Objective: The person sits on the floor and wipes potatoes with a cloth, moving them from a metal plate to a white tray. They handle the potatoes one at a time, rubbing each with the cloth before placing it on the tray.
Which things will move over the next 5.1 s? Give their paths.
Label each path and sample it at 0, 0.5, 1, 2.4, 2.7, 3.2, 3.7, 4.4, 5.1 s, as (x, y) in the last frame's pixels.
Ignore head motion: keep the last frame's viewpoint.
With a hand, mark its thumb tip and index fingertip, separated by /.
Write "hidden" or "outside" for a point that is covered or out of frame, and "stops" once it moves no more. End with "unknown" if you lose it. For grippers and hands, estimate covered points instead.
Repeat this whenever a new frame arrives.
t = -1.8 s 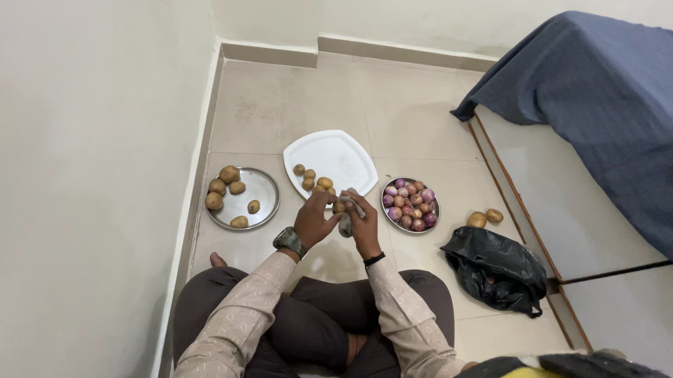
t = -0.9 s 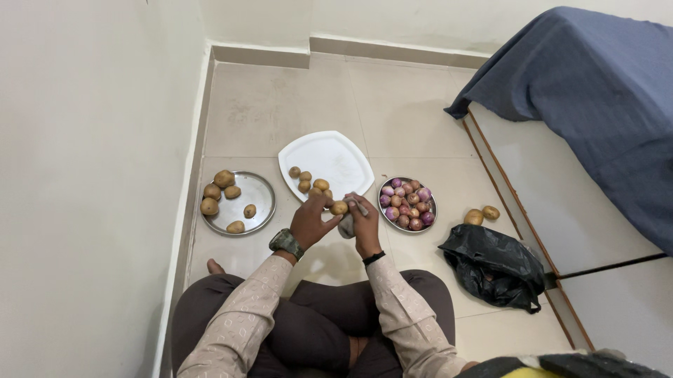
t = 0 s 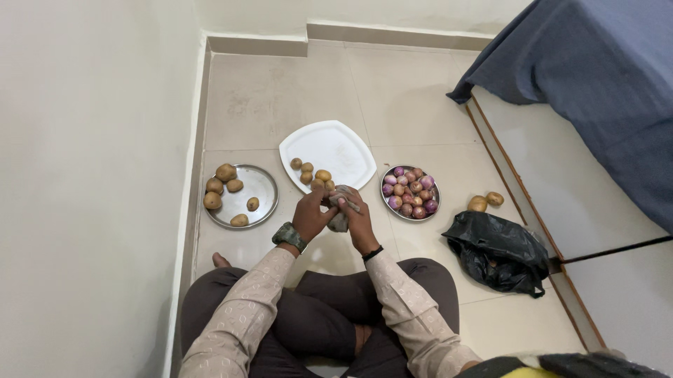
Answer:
grey cloth: (340, 213) (341, 214) (340, 214) (340, 217) (355, 214) (355, 216) (354, 217) (348, 212) (318, 156)
small round potato: (333, 201) (334, 200) (338, 195) (334, 198) (356, 207) (352, 210) (352, 212) (342, 196) (329, 184)
left hand: (340, 205)/(331, 196) (334, 210)/(332, 192) (333, 195)/(332, 198) (338, 203)/(333, 194) (352, 215)/(353, 195) (352, 216)/(352, 202) (350, 220)/(352, 204) (338, 208)/(333, 183) (272, 163)/(259, 161)
right hand: (340, 200)/(332, 196) (343, 198)/(335, 193) (337, 202)/(341, 185) (345, 196)/(339, 186) (362, 189)/(346, 183) (362, 190)/(346, 185) (359, 190)/(344, 187) (348, 193)/(345, 186) (314, 160)/(314, 153)

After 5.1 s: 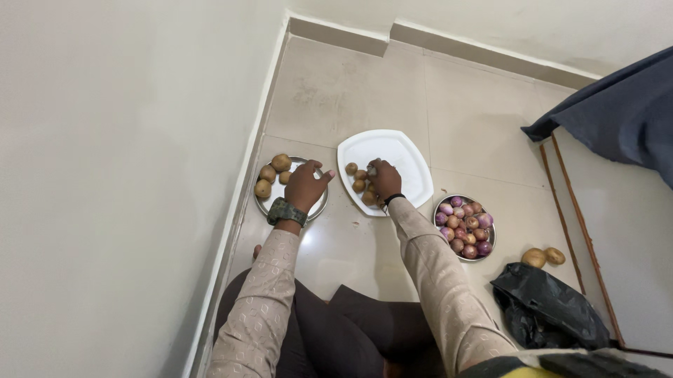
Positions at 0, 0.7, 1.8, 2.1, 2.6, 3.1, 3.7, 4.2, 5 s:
grey cloth: (373, 170) (384, 173) (419, 239) (393, 242) (398, 245) (392, 233) (410, 234) (407, 234) (396, 243)
small round potato: (381, 204) (369, 188) stops
round brown potato: (263, 189) hidden (316, 191) (389, 226) (395, 240) (393, 234) (391, 225) (396, 227) (396, 236)
left hand: (334, 172)/(319, 165) (301, 162)/(291, 160) (323, 193)/(314, 194) (389, 234)/(382, 217) (392, 253)/(394, 227) (388, 240)/(389, 229) (390, 236)/(386, 207) (395, 232)/(390, 210) (391, 243)/(397, 222)
right hand: (368, 174)/(370, 166) (384, 176)/(380, 168) (433, 232)/(432, 222) (408, 232)/(409, 211) (413, 224)/(399, 218) (396, 229)/(393, 219) (431, 223)/(419, 217) (423, 226)/(416, 211) (411, 228)/(399, 221)

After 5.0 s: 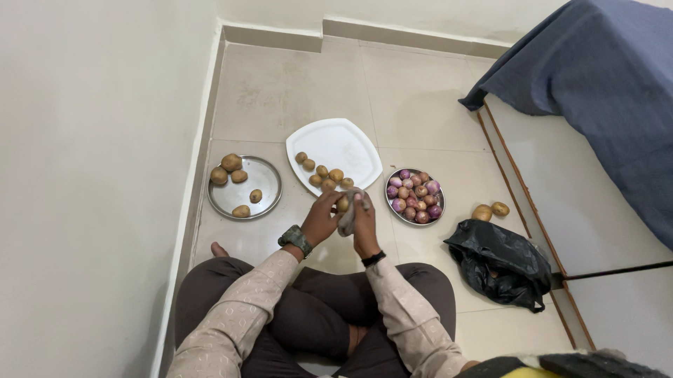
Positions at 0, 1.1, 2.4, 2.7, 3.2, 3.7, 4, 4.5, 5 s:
grey cloth: (349, 213) (349, 213) (360, 200) (354, 209) (358, 205) (354, 210) (359, 205) (355, 213) (354, 212)
round brown potato: (343, 204) (343, 209) (357, 216) (349, 206) (354, 207) (343, 199) (355, 210) (352, 205) (342, 195)
left hand: (344, 213)/(346, 193) (345, 217)/(346, 200) (358, 229)/(356, 212) (350, 215)/(347, 199) (354, 215)/(356, 200) (342, 203)/(337, 187) (354, 223)/(358, 199) (352, 217)/(352, 195) (346, 209)/(342, 188)
right hand: (359, 196)/(349, 193) (354, 195)/(346, 193) (375, 189)/(363, 185) (369, 193)/(357, 193) (372, 191)/(361, 191) (363, 195)/(357, 192) (369, 192)/(360, 189) (364, 191)/(355, 189) (368, 190)/(353, 195)

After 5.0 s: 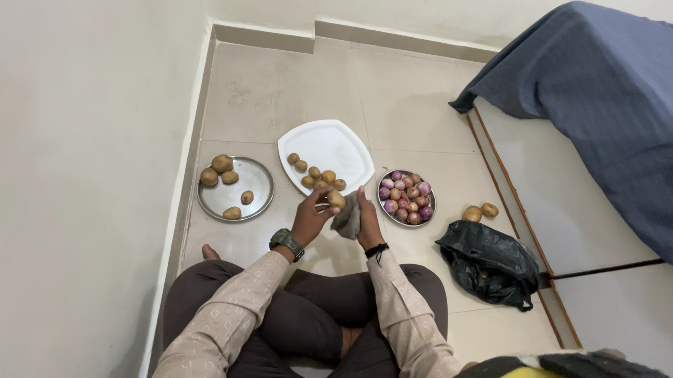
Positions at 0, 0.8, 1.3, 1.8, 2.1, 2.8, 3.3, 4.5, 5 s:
grey cloth: (347, 215) (365, 192) (366, 193) (366, 204) (361, 216) (382, 208) (378, 204) (352, 203) (347, 206)
round brown potato: (335, 198) (365, 171) (353, 185) stops
oval potato: (231, 212) (231, 212) (231, 212) (231, 212) (233, 203) (237, 184) (246, 178) (333, 195) (335, 199)
left hand: (339, 212)/(335, 191) (305, 176)/(297, 162) (285, 162)/(282, 154) (243, 175)/(241, 176) (255, 205)/(247, 208) (246, 181)/(240, 185) (240, 166)/(250, 177) (328, 195)/(334, 187) (330, 197)/(336, 191)
right hand: (361, 193)/(346, 198) (361, 172)/(367, 165) (367, 173)/(366, 174) (376, 181)/(371, 183) (372, 193)/(363, 193) (402, 197)/(394, 194) (388, 199)/(385, 193) (364, 191)/(352, 189) (351, 193)/(347, 186)

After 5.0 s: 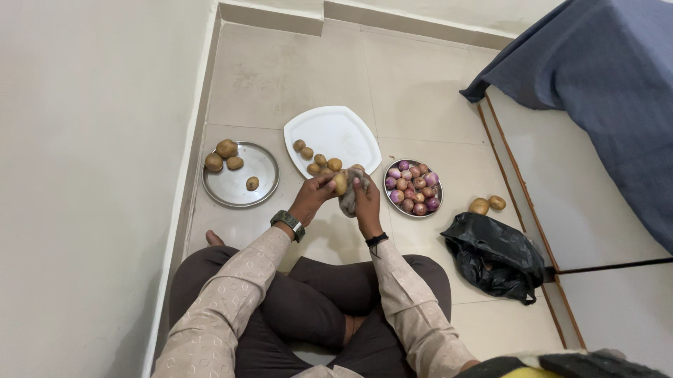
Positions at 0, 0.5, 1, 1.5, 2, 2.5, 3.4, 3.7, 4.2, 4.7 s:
left hand: (334, 181)/(340, 175) (332, 180)/(338, 174) (332, 182)/(335, 174) (340, 192)/(337, 170) (343, 198)/(347, 171) (332, 178)/(333, 168) (339, 192)/(338, 165) stops
right hand: (355, 178)/(352, 170) (351, 186)/(346, 173) (349, 187)/(345, 175) (351, 189)/(344, 177) (358, 183)/(348, 178) (359, 186)/(352, 174) (354, 185)/(349, 175) (343, 195)/(339, 182) (343, 197)/(338, 185) (348, 189)/(345, 178)

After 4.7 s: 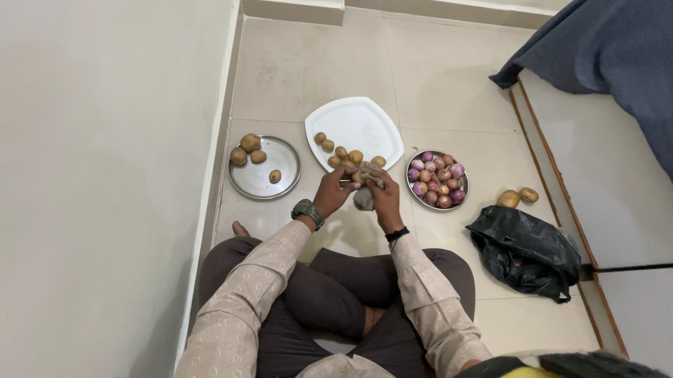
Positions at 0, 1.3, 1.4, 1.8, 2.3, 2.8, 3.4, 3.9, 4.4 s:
left hand: (358, 185)/(356, 172) (363, 188)/(372, 174) (363, 188)/(369, 173) (364, 188)/(361, 171) (364, 187)/(359, 174) (362, 187)/(357, 177) (353, 173)/(356, 169) (354, 176)/(359, 165) (357, 178)/(365, 167)
right hand: (367, 182)/(364, 171) (383, 179)/(377, 167) (381, 179)/(377, 166) (371, 185)/(365, 172) (371, 182)/(366, 173) (375, 178)/(369, 169) (374, 185)/(371, 170) (370, 180)/(372, 170) (374, 177)/(374, 168)

